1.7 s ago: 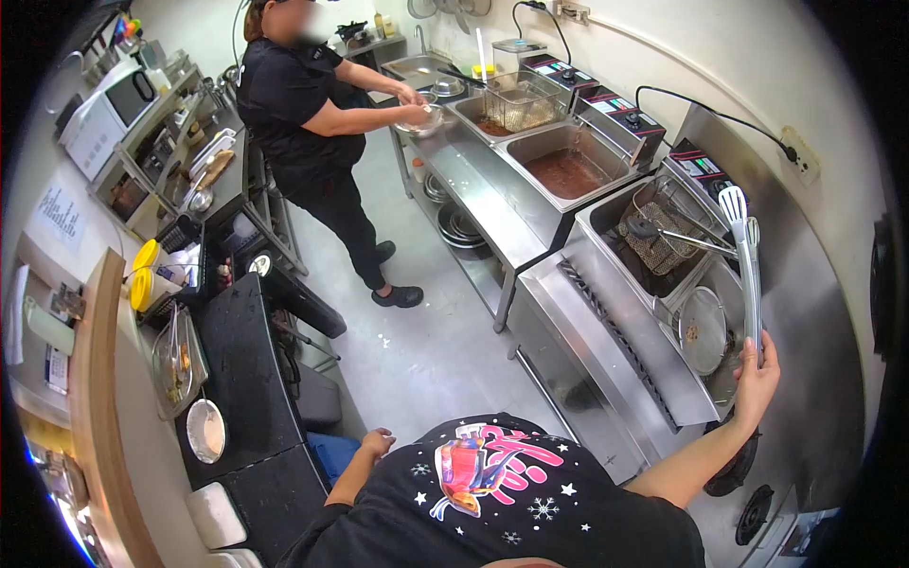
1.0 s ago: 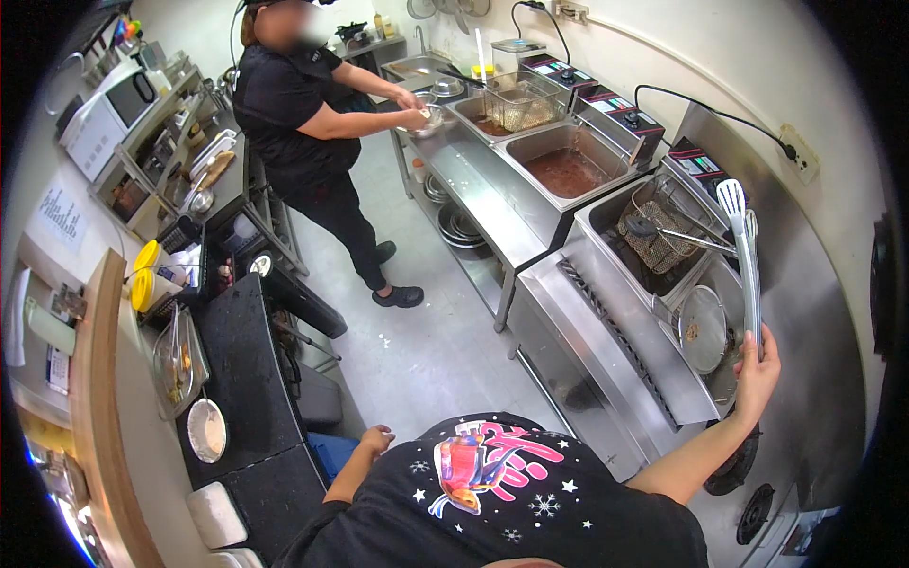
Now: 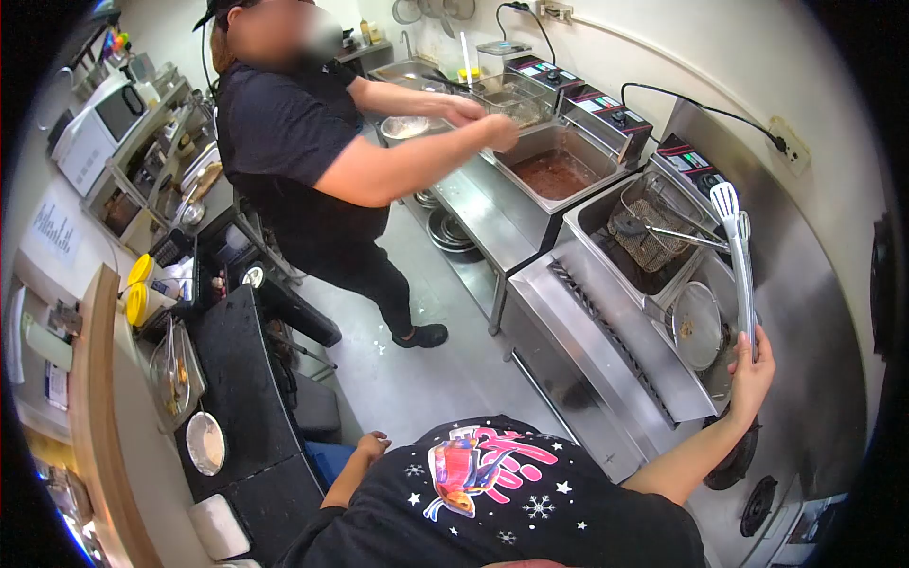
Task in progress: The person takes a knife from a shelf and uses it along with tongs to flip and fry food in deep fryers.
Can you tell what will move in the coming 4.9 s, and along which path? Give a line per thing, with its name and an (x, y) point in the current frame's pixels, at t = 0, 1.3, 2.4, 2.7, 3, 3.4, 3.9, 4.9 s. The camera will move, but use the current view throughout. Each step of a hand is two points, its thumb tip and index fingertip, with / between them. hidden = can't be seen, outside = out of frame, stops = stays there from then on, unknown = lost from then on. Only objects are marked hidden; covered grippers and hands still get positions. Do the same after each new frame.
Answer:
long metal tongs: (743, 268) (745, 278) (742, 289) (746, 318) (767, 312) (771, 266) (763, 251) (765, 263)
left hand: (391, 441)/(385, 436) (391, 447)/(385, 443) (378, 461)/(374, 458) (368, 466)/(365, 463) (377, 459)/(372, 456) (404, 453)/(398, 450) (422, 445)/(416, 443) (420, 443)/(412, 441)
right hand: (745, 333)/(753, 326) (746, 344)/(756, 337) (738, 365)/(750, 353) (737, 392)/(750, 380) (759, 384)/(767, 374) (771, 336)/(777, 326) (768, 309)/(774, 298) (769, 320)/(774, 309)

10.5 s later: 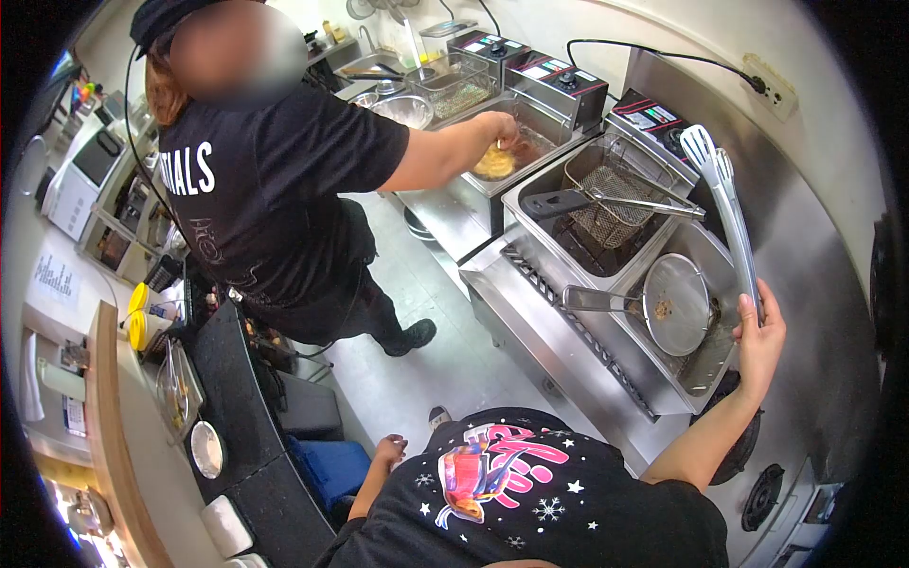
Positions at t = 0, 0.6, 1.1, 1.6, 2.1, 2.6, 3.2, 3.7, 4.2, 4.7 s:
long metal tongs: (731, 222) (731, 221) (733, 225) (727, 220) (722, 223) (722, 222) (722, 226) (699, 201) (607, 151) (513, 130)
left hand: (407, 441)/(402, 439) (406, 442)/(401, 439) (407, 441)/(402, 438) (406, 443)/(401, 440) (408, 444)/(402, 441) (405, 443)/(399, 440) (406, 442)/(401, 440) (395, 435)/(392, 436) (339, 387)/(336, 385) (328, 365)/(327, 365)
right hand: (746, 294)/(755, 280) (745, 294)/(755, 279) (746, 296)/(757, 281) (744, 295)/(753, 278) (740, 296)/(750, 280) (739, 295)/(750, 280) (742, 299)/(753, 281) (718, 277)/(735, 255) (612, 232)/(650, 213) (541, 143)/(559, 135)

